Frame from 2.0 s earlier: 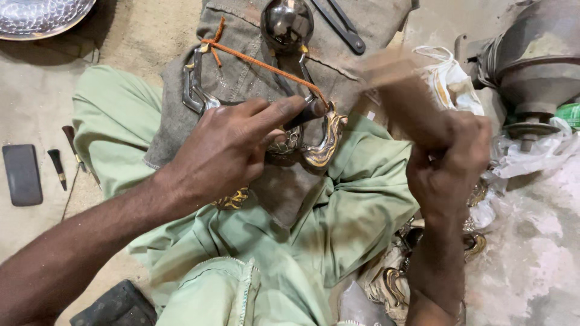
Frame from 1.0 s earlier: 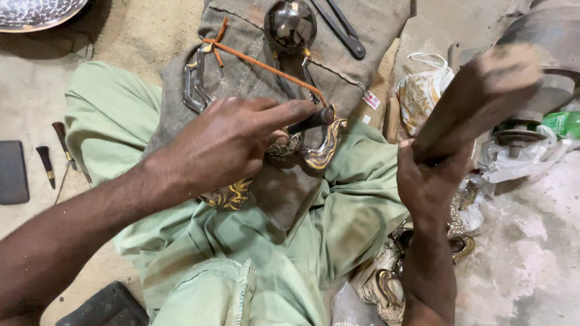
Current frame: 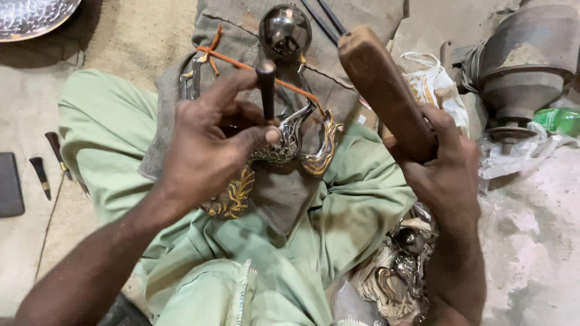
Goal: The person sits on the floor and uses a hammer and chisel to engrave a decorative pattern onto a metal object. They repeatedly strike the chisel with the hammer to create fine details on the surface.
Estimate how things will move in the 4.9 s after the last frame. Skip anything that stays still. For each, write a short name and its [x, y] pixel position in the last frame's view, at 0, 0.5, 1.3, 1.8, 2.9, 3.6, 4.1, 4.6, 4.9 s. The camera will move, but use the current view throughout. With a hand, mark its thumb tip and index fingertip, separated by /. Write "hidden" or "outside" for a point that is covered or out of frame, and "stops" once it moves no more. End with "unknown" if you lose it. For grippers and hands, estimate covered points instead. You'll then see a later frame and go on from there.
wooden mallet stick: [391, 100] [362, 77] [354, 83] [386, 51] [325, 84] [331, 96] [358, 69] [354, 82] [310, 140]
dark-handled chisel: [268, 104] [292, 100] [283, 110] [286, 112] [287, 123] [287, 125] [291, 119] [224, 130] hidden
left hand: [273, 132]/[269, 75] [278, 123]/[291, 69] [264, 133]/[281, 80] [259, 137]/[279, 83] [254, 141]/[289, 90] [254, 139]/[292, 91] [255, 141]/[296, 87] [246, 147]/[216, 113] [248, 166]/[242, 153]
right hand: [388, 144]/[420, 109] [383, 129]/[400, 77] [399, 129]/[391, 76] [385, 115]/[383, 53] [393, 125]/[387, 69] [390, 131]/[392, 83] [386, 136]/[396, 81] [390, 138]/[412, 94] [392, 131]/[373, 90]

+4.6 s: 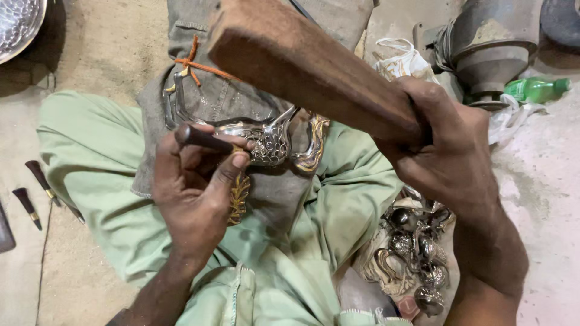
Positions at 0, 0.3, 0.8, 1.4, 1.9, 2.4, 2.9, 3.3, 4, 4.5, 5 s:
wooden mallet stick: [335, 83] [301, 145] [346, 130] [348, 121] [346, 113] [305, 129] [355, 117] [353, 120] [356, 87] [249, 69] [353, 85]
dark-handled chisel: [216, 144] hidden hidden hidden hidden hidden hidden hidden [238, 166] [236, 152] [234, 167]
left hand: [239, 157]/[206, 128] [243, 173]/[235, 162] [240, 180]/[227, 164] [240, 176]/[233, 161] [237, 178]/[230, 167] [240, 175]/[224, 159] [237, 173]/[232, 167] [244, 172]/[246, 158] [259, 160]/[234, 143] [257, 162]/[240, 148] [253, 157]/[228, 143]
right hand: [375, 132]/[391, 90] [376, 128]/[354, 95] [394, 96]/[386, 75] [407, 90]/[390, 76] [376, 78]/[397, 62] [410, 88]/[405, 63] [416, 82]/[408, 61] [413, 91]/[406, 73] [396, 65]/[398, 38] [384, 56]/[384, 30] [389, 56]/[397, 32]

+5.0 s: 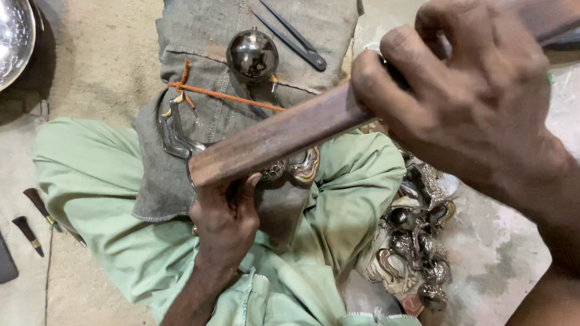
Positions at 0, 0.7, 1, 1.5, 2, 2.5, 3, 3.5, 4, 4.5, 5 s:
wooden mallet stick: [344, 109] [350, 110] [344, 117] [325, 123] [375, 136] [375, 112] [384, 57] [380, 99] [372, 133] [353, 202] [348, 216]
dark-handled chisel: [234, 188] [235, 187] [228, 182] [214, 172] [199, 161] [272, 148] [270, 145] [273, 147] [267, 137] [332, 199] [326, 205]
left hand: [252, 177]/[227, 166] [249, 179]/[229, 164] [249, 180]/[231, 168] [250, 185]/[237, 171] [248, 176]/[210, 141] [268, 161]/[270, 132] [263, 162]/[268, 121] [266, 160]/[274, 121] [272, 162]/[283, 114] [308, 197]/[346, 192] [306, 196]/[342, 201]
right hand: [377, 79]/[382, 60] [379, 85]/[385, 66] [380, 80]/[385, 62] [381, 95]/[396, 75] [435, 120]/[430, 98] [426, 114]/[428, 83] [417, 88]/[430, 56] [428, 96]/[432, 71] [374, 179]/[403, 148] [319, 235]/[341, 220] [320, 240]/[344, 233]

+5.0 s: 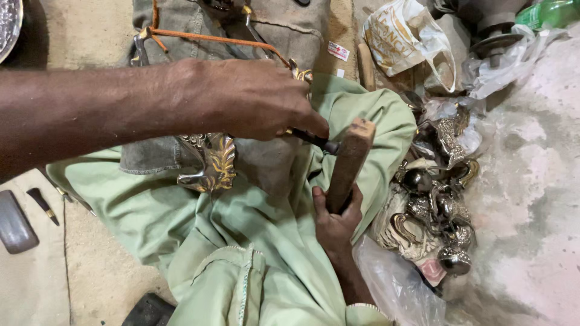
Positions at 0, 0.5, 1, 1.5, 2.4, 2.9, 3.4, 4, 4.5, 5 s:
wooden mallet stick: [347, 168] [361, 164] [388, 196] [352, 174] [385, 202] [347, 172] [357, 146] [373, 167] [387, 148] [418, 176]
dark-handled chisel: [306, 137] [298, 129] [297, 126] [295, 124] [297, 126] [299, 129] [301, 103] [307, 110] [301, 108] [296, 111]
left hand: [283, 127]/[325, 132] [279, 134]/[313, 121] [273, 124]/[306, 117] [270, 120]/[308, 116] [271, 107]/[311, 116] [275, 117]/[318, 120] [278, 106]/[324, 99] [279, 116]/[321, 109] [266, 110]/[311, 99] [268, 111]/[320, 106]
right hand: [317, 194]/[344, 186] [321, 192]/[345, 180] [331, 200]/[355, 185] [325, 197]/[346, 186] [324, 201]/[336, 195] [322, 195]/[342, 183] [319, 176]/[342, 169] [330, 179]/[349, 180] [348, 163]/[375, 154] [350, 169]/[370, 167]

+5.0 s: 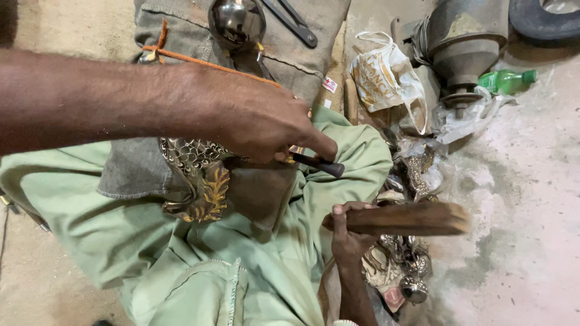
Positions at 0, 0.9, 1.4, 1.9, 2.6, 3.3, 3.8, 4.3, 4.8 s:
wooden mallet stick: [401, 220] [358, 198] [394, 224] [353, 199] [356, 195] [425, 219] [366, 199] [416, 223] [397, 207]
dark-handled chisel: [308, 161] [306, 163] [307, 162] [310, 163] [311, 150] [305, 151] [303, 149] stops
left hand: [281, 159]/[330, 158] [276, 142]/[324, 161] [278, 139]/[318, 158] [284, 147]/[321, 160] [288, 150]/[328, 151] [281, 148]/[317, 150] [279, 149]/[323, 147] [276, 138]/[303, 139] [275, 131]/[320, 149]
right hand: [338, 206]/[356, 205] [337, 206]/[348, 208] [334, 206]/[348, 205] [335, 206]/[349, 204] [339, 199]/[357, 196] [349, 201]/[376, 198] [347, 201]/[368, 199] [350, 199]/[370, 197] [349, 196]/[376, 194]

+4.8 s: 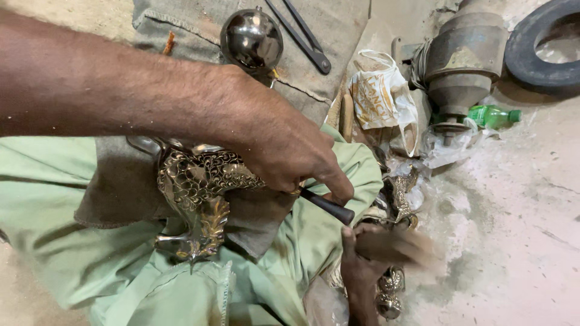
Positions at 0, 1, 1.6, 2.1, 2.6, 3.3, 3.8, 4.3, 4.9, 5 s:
wooden mallet stick: [396, 248] [408, 247] [368, 226] [400, 229] [411, 246] [371, 224] [411, 243] [390, 214] [395, 219] [396, 215]
dark-handled chisel: [317, 201] [320, 187] [318, 187] [316, 185] [316, 185] [316, 187] [317, 184] [321, 169] stops
left hand: [293, 182]/[337, 202] [295, 187]/[337, 185] [295, 188]/[325, 189] [291, 184]/[327, 180] [288, 181]/[321, 180] [286, 177]/[322, 184] [293, 180]/[332, 186] [293, 172]/[327, 164] [291, 171]/[330, 169] [293, 171]/[333, 171]
right hand: [349, 231]/[376, 232] [347, 224]/[373, 220] [342, 221]/[363, 223] [348, 214]/[367, 216] [348, 221]/[374, 221] [345, 222]/[366, 218] [346, 221]/[359, 222] [346, 216]/[365, 214] [351, 217]/[365, 218] [352, 217]/[369, 216]

